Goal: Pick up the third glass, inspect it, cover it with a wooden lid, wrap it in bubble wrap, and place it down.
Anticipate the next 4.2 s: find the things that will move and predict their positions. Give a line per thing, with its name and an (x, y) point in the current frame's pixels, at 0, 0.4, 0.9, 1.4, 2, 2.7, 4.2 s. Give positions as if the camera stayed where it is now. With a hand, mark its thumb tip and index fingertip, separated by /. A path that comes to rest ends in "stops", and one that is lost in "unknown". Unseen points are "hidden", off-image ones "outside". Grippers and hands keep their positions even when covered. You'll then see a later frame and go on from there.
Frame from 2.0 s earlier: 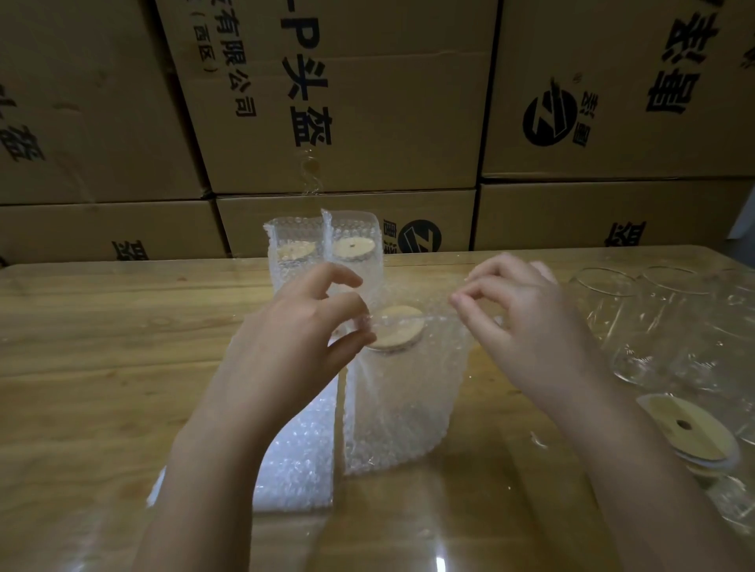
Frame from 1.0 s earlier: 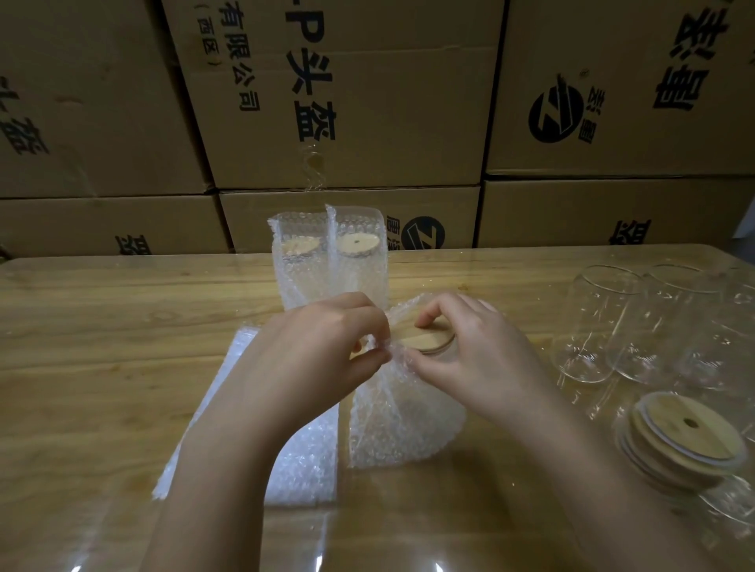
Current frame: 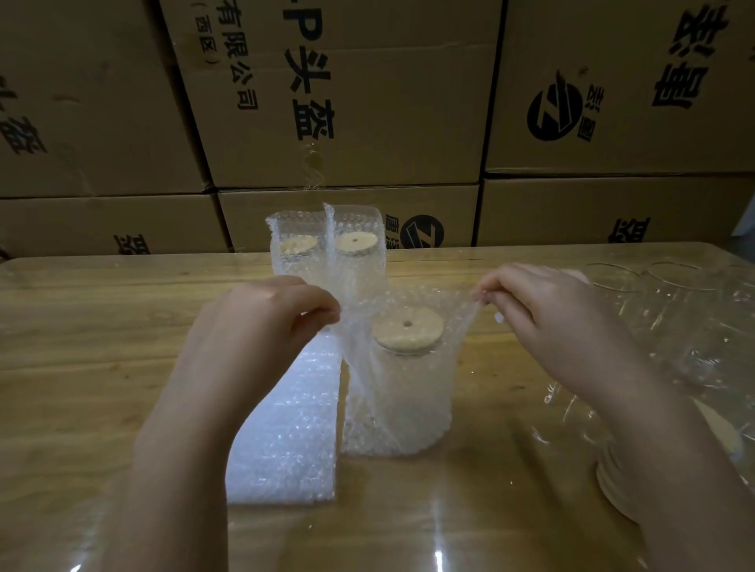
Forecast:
bubble-wrapped glass with wooden lid: (403, 374) (400, 373) (413, 366) (415, 360) (416, 360) (393, 354) (396, 270)
left hand: (331, 319)/(334, 317) (364, 324)/(361, 317) (352, 302)/(350, 303) (355, 302)/(354, 303) (355, 298)/(347, 292) (386, 360)/(389, 335) (367, 348)/(377, 351)
right hand: (484, 291)/(469, 297) (463, 322)/(444, 319) (479, 292)/(470, 292) (477, 294)/(467, 292) (474, 288)/(480, 277) (405, 407)/(410, 337) (388, 291)/(434, 268)

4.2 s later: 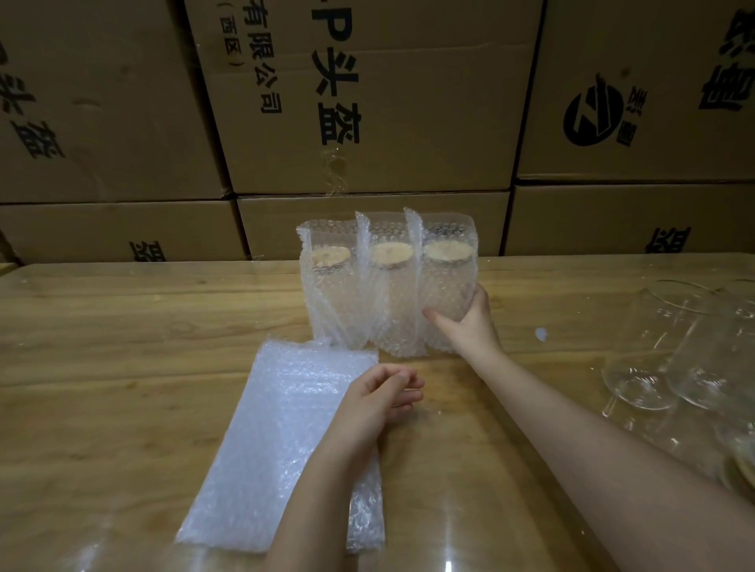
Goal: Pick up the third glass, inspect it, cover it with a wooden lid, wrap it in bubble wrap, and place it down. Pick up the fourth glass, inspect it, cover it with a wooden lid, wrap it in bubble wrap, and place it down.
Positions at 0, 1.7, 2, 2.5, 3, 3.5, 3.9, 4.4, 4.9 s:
bubble-wrapped glass with wooden lid: (444, 287) (461, 286) stops
clear drinking glass: (658, 344) (626, 371) (517, 344) (520, 389) (485, 372) (472, 377) (482, 376) (479, 381) (491, 378)
left hand: (407, 370)/(419, 374) (605, 377)/(582, 365) (519, 352)/(519, 359) (547, 359)/(489, 294) (508, 405)/(470, 359) (441, 375)/(459, 382) (489, 391)/(470, 386) (451, 376)/(468, 381) (493, 400)/(469, 371)
right hand: (423, 306)/(470, 280) (510, 451)/(516, 463) (495, 444)/(486, 430) (489, 479)/(507, 375) (473, 454)/(510, 362) (501, 437)/(505, 374) (487, 473)/(508, 369) (510, 437)/(508, 377) (485, 476)/(513, 369)

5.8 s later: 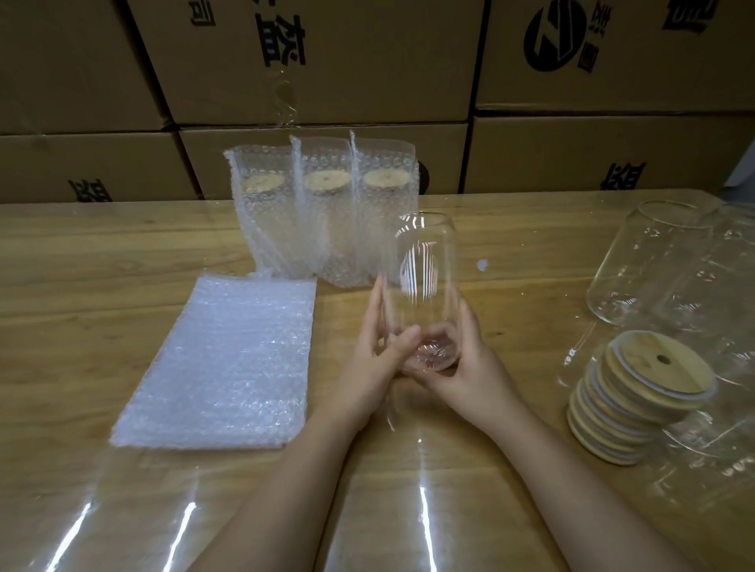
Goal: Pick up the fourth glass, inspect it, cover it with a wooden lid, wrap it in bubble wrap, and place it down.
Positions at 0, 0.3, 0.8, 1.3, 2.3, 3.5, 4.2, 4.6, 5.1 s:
clear drinking glass: (421, 291) (434, 291) (442, 318) (431, 322) (443, 329) (437, 334) (421, 311) (387, 310) (406, 328)
left hand: (425, 327)/(390, 274) (421, 337)/(395, 283) (456, 333)/(453, 276) (435, 322)/(418, 272) (453, 331)/(416, 267) (447, 338)/(420, 275) (373, 290)/(359, 280) (339, 298)/(329, 292) (364, 309)/(362, 295)
right hand: (396, 371)/(446, 283) (417, 348)/(449, 286) (460, 306)/(433, 295) (443, 311)/(464, 276) (471, 299)/(439, 284) (445, 327)/(420, 293) (420, 340)/(451, 280) (430, 326)/(434, 294) (447, 312)/(461, 272)

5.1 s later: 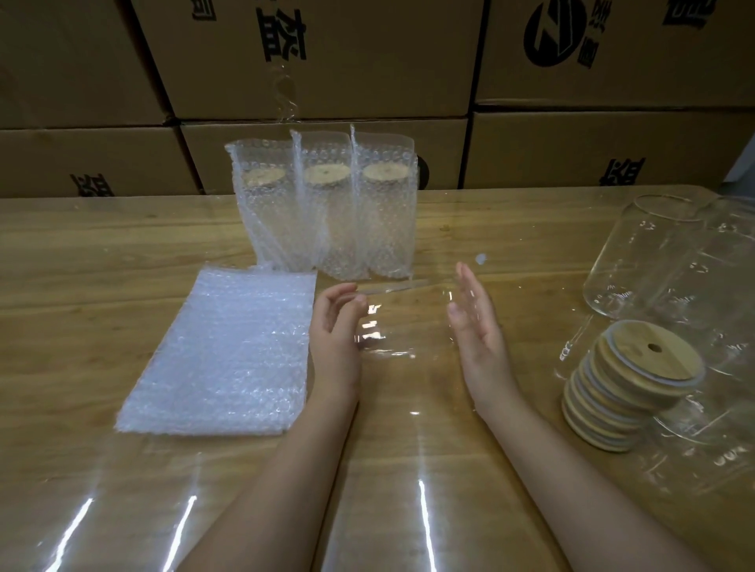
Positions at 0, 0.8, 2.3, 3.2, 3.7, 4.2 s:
clear drinking glass: (403, 318) (389, 306) (408, 316) (421, 304) (397, 301) (366, 294)
left hand: (362, 300)/(360, 287) (334, 292)/(339, 283) (354, 296)/(360, 287) (356, 295)/(382, 289) (425, 319)/(394, 282) (335, 280)/(392, 293)
right hand: (443, 303)/(458, 264) (447, 305)/(429, 309) (456, 302)/(458, 260) (385, 355)/(430, 279) (438, 304)/(437, 264) (399, 343)/(411, 286)

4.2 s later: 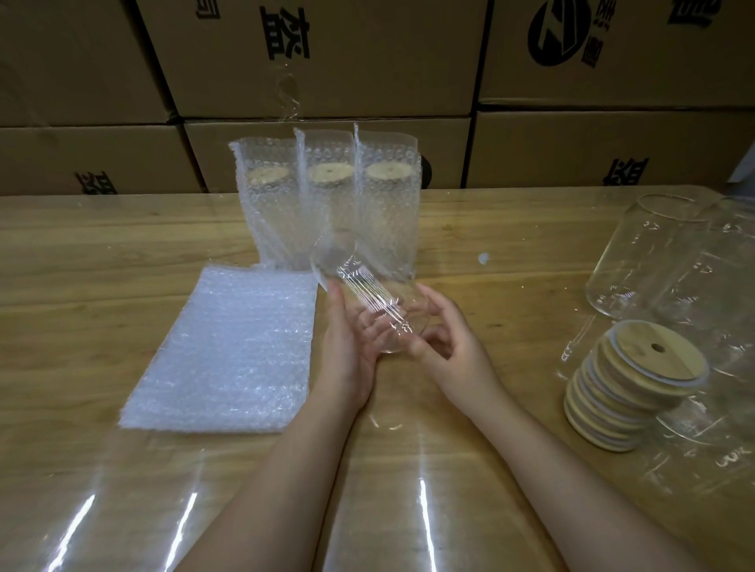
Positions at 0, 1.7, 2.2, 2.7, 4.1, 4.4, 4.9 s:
clear drinking glass: (369, 292) (414, 290) (415, 296) (415, 301) (416, 295) stops
round wooden lid: (658, 350) (658, 350) (561, 277) (471, 208) (418, 237) (412, 239) (410, 239)
left hand: (339, 279)/(395, 292) (427, 310)/(384, 255) unknown

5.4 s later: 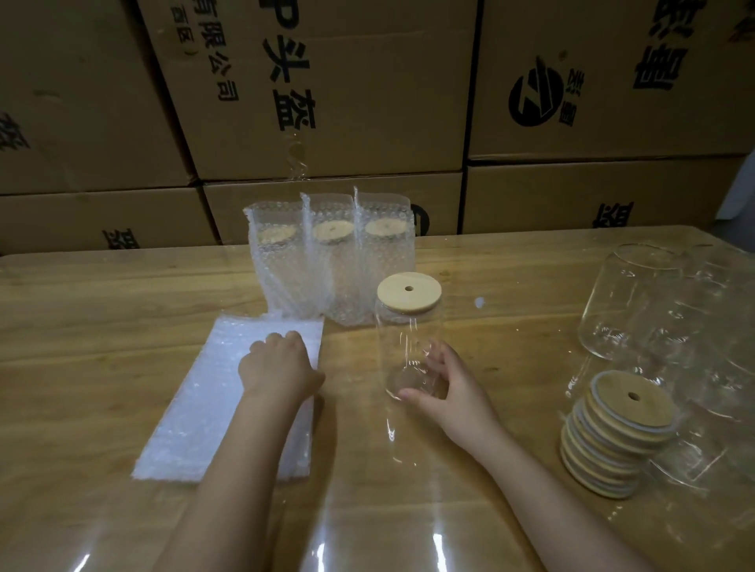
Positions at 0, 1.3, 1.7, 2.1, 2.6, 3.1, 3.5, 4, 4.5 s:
clear drinking glass: (410, 342) hidden hidden (385, 337) stops
round wooden lid: (409, 291) (388, 278) (388, 278) (388, 278) (388, 278) (388, 278) hidden hidden hidden
bubble wrap bag: (239, 395) (281, 334) (314, 340) (295, 290) (331, 352) (334, 348) (337, 354) (338, 338) (339, 339)
left hand: (316, 366)/(294, 354) (216, 297)/(226, 298) (262, 284)/(257, 289) (238, 262)/(248, 261) (381, 329)/(369, 344) (373, 292)/(367, 305) (380, 323)/(386, 308) (373, 288)/(357, 309) (375, 308)/(359, 307)
right hand: (398, 392)/(425, 338) (379, 268)/(355, 247) (373, 295)/(368, 302) (393, 291)/(371, 293) (363, 296)/(342, 277) (370, 287)/(362, 270) (363, 300)/(364, 275) (354, 305)/(358, 279) (366, 292)/(369, 243)

